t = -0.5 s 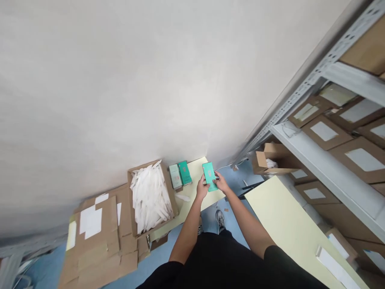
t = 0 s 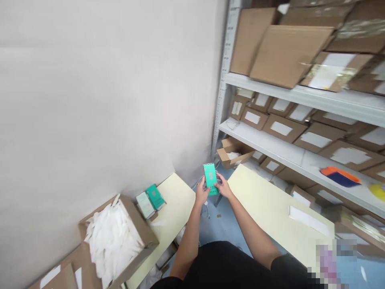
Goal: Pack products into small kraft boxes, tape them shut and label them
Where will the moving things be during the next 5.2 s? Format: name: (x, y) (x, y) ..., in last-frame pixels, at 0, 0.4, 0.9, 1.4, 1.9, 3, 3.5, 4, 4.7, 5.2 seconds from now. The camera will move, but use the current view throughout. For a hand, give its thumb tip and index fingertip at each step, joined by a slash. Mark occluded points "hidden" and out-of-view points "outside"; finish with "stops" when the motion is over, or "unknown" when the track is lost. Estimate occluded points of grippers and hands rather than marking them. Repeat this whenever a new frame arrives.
green product box with white top: (211, 177) (274, 186) (276, 187) (262, 188) (266, 189) (265, 188) (265, 189) (264, 189) (267, 190) (270, 190)
pale blue tumbler: hidden hidden hidden hidden hidden hidden (265, 188) (264, 189) (293, 174) (291, 175)
left hand: (211, 188)/(205, 176) (267, 194)/(263, 180) (270, 190)/(269, 180) (261, 187)/(261, 183) (263, 193)/(269, 187) (264, 185)/(265, 183) (261, 194)/(268, 184) (261, 194)/(267, 185) (263, 195)/(267, 181) (296, 178)/(292, 162)
right hand: (215, 185)/(215, 174) (272, 195)/(275, 183) (276, 194)/(280, 186) (259, 193)/(266, 190) (261, 195)/(267, 192) (265, 192)/(270, 188) (271, 194)/(268, 189) (260, 193)/(264, 189) (299, 170)/(302, 170) (298, 164)/(300, 165)

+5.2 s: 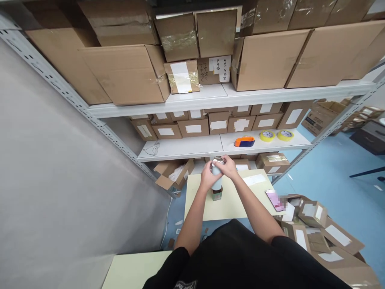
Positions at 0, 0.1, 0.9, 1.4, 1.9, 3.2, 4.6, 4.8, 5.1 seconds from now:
pale blue tumbler: (217, 175) (215, 172) (219, 163) (219, 163) (219, 168) (215, 178) (215, 188) hidden hidden
left hand: (222, 173)/(213, 160) (222, 170)/(211, 157) (221, 159)/(204, 147) (221, 159)/(204, 146) (222, 161)/(205, 148) (215, 173)/(209, 164) (211, 185)/(209, 183) (216, 188)/(213, 184) (216, 193)/(214, 187)
right hand: (215, 162)/(219, 159) (217, 162)/(218, 157) (219, 176)/(228, 156) (219, 176)/(227, 156) (218, 179)/(226, 159) (222, 188)/(223, 179) (221, 187)/(223, 189) (218, 190)/(218, 188) (219, 190)/(219, 188)

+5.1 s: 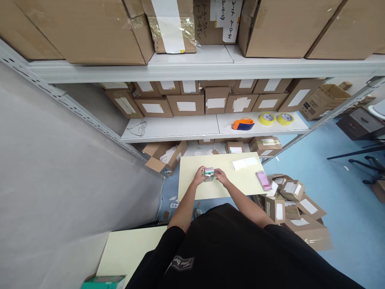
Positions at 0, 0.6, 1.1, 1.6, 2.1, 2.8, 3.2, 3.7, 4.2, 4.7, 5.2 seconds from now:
green product box with white top: (209, 174) (209, 173) (193, 167) (187, 163) stops
orange and blue tape dispenser: (243, 124) (243, 124) (243, 124) (243, 124) (243, 124) (239, 124) (231, 130) (221, 162) (243, 180) (249, 182) (252, 183)
left hand: (209, 177)/(208, 170) (209, 175)/(206, 170) (192, 167)/(189, 162) unknown
right hand: (213, 174)/(212, 171) (212, 175)/(213, 173) (194, 167)/(195, 166) (188, 162)/(191, 161) (219, 155)/(219, 153) (243, 127)/(240, 124) (236, 134)/(235, 131) (224, 167)/(223, 163) (246, 183)/(246, 180) (248, 182)/(247, 175) (215, 192)/(211, 182)

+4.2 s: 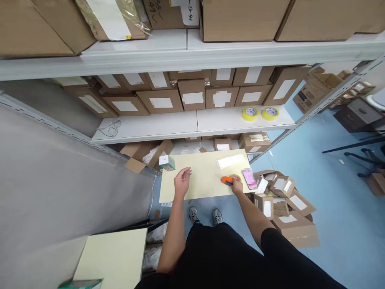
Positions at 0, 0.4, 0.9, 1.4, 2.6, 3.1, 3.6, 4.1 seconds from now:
left hand: (188, 171)/(189, 169) (198, 181)/(198, 177) (154, 238)/(151, 227) outside outside outside unknown
right hand: (230, 184)/(231, 180) (231, 183)/(231, 176) (186, 198)/(183, 187) outside outside outside outside outside

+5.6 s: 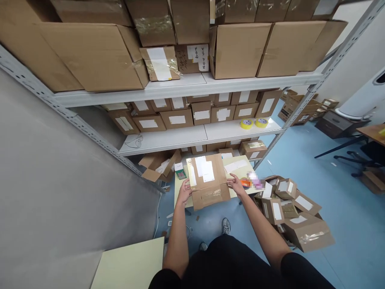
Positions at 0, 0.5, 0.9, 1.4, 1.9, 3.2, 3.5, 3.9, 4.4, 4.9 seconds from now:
small kraft box with white labels: (208, 181) (212, 180) (214, 173) (212, 170) (210, 174) (208, 176) (208, 176) (209, 174) (213, 176) (213, 176)
right hand: (228, 183)/(228, 175) (224, 196)/(221, 186) (228, 179)/(225, 179) (225, 174)/(223, 168) unknown

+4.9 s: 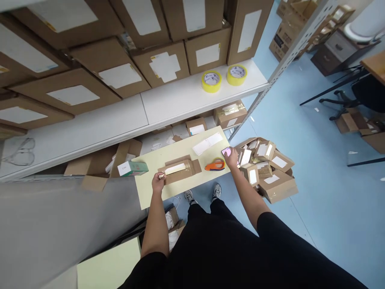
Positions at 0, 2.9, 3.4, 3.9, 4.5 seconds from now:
orange and blue tape dispenser: (215, 165) (185, 175) (183, 174) (173, 172) (180, 174)
small kraft box with white labels: (177, 169) (173, 184) stops
left hand: (166, 175)/(163, 175) (175, 171)/(175, 175) unknown
right hand: (226, 152)/(229, 147) (176, 187)/(180, 175) (177, 188)/(180, 176) unknown

